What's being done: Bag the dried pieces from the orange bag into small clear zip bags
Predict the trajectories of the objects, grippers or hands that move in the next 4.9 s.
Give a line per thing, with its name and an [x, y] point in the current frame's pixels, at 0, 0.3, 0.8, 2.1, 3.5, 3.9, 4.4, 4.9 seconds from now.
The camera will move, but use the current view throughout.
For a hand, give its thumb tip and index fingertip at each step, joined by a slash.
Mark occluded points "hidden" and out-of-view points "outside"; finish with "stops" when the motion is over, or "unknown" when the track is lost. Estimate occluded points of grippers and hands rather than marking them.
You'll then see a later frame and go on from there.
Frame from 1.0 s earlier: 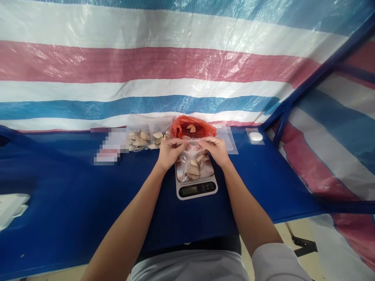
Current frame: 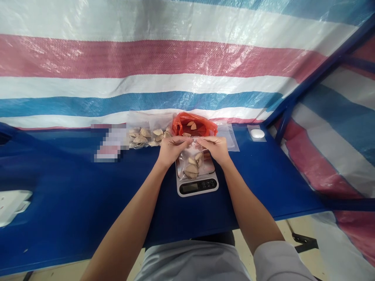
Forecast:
clear zip bag full of dried pieces: [192, 159] [192, 159] [192, 160] [193, 159] [191, 158] [181, 146] [154, 126] [139, 119]
left hand: [195, 141]/[192, 140] [193, 142]/[191, 141] [195, 142]/[192, 142] [188, 139]/[187, 141] [189, 139]/[189, 138] [174, 128]/[178, 132] [131, 119]/[134, 117] [141, 136]/[143, 123]
right hand: [197, 140]/[195, 140] [197, 139]/[196, 140] [195, 141]/[194, 141] [197, 139]/[197, 142] [198, 139]/[197, 142] [189, 145]/[188, 142] [160, 118]/[162, 122] [141, 115]/[140, 120]

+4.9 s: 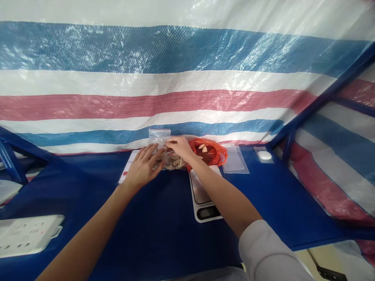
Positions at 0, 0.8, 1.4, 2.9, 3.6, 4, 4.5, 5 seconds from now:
small clear zip bag: hidden hidden hidden [236, 157] [236, 157] [236, 158] [236, 163] [236, 170]
left hand: [164, 161]/[166, 149] [163, 160]/[164, 148] [171, 164]/[172, 153] [188, 186]/[185, 173] [189, 186]/[186, 173] [188, 186]/[186, 173] [188, 186]/[186, 175] [209, 170]/[208, 164]
right hand: [164, 143]/[163, 147] [171, 164]/[168, 159] [194, 165]/[188, 160] [232, 170]/[228, 164] [227, 169]/[224, 162] [230, 166]/[225, 166] [237, 162]/[233, 161] [238, 159]/[229, 157]

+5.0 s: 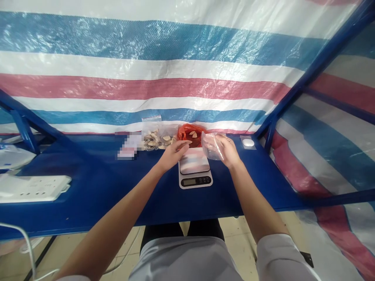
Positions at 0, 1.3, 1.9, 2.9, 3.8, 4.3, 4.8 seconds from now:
small clear zip bag: [213, 146] [180, 154] [186, 150] [184, 149] [186, 149] [186, 148] [190, 143]
left hand: [190, 145]/[191, 143] [180, 136]/[180, 135] [185, 135]/[185, 144] [187, 137]/[186, 143] [188, 139]/[185, 145] [183, 140]/[179, 145] [197, 152]/[192, 129]
right hand: [213, 135]/[208, 135] [184, 135]/[184, 135] [190, 138]/[190, 138] [185, 140]/[189, 145] [187, 140]/[187, 142] [194, 140]/[195, 142] [193, 139]/[193, 141]

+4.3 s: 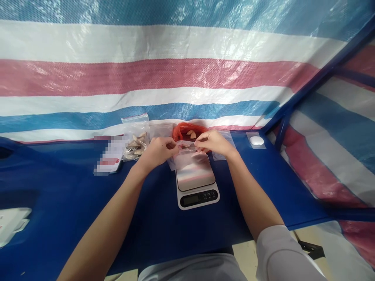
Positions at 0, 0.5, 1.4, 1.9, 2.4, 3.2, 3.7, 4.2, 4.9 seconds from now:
small clear zip bag: [185, 158] [190, 151] [188, 152] [187, 152] [178, 151] stops
left hand: [179, 147]/[175, 153] [198, 162]/[190, 131] [193, 154]/[188, 137] [194, 155]/[187, 134] [187, 148]/[181, 133] [185, 146]/[179, 132] [185, 146]/[180, 133] stops
right hand: [194, 145]/[195, 148] [192, 146]/[192, 148] [190, 142]/[188, 140] [183, 148]/[183, 150] [198, 139]/[193, 138] [191, 136]/[188, 137] [190, 138]/[188, 138] [188, 143]/[187, 140] [193, 138]/[190, 138]

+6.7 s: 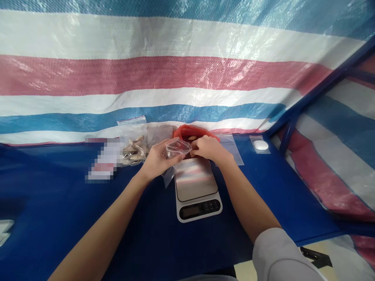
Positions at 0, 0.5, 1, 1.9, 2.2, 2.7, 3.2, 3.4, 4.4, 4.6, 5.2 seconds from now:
pale dried slice: [192, 138] [192, 138] [192, 138] [192, 138] [192, 138] [192, 138] [190, 138] [189, 139] [177, 151] hidden hidden
left hand: [185, 156]/[182, 139] [185, 155]/[183, 141] [184, 155]/[182, 139] [186, 157]/[184, 142] [188, 159]/[186, 153] [186, 156]/[183, 142] [182, 154]/[181, 144] [182, 154]/[181, 142] [188, 160]/[189, 149] [188, 160]/[189, 150] [188, 161]/[188, 144]
right hand: [192, 152]/[192, 153] [189, 151]/[186, 146] [191, 147]/[187, 147] [190, 142]/[185, 144] [181, 151]/[172, 153] [196, 141]/[188, 140] [192, 139]/[188, 139] [191, 139]/[189, 140] [184, 152]/[183, 160] [182, 154]/[180, 160] [182, 154]/[181, 161]

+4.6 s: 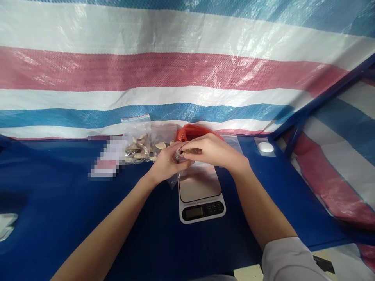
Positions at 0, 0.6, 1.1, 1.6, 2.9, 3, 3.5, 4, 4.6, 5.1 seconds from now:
small clear zip bag: [178, 164] [180, 163] [192, 163] [203, 170] [202, 164] [202, 164] [202, 164] [202, 164] [205, 168] [206, 171]
left hand: [193, 161]/[194, 150] [192, 161]/[193, 144] [194, 171]/[191, 147] [189, 181]/[187, 162] [172, 185]/[171, 168] [172, 185]/[171, 168] [172, 185]/[170, 168] [172, 184]/[170, 168] [188, 184]/[190, 171] [191, 184]/[193, 172]
right hand: [187, 154]/[185, 160] [186, 155]/[185, 162] [204, 163]/[202, 160] [224, 170]/[221, 166] [229, 173]/[224, 162] [229, 173]/[224, 162] unknown

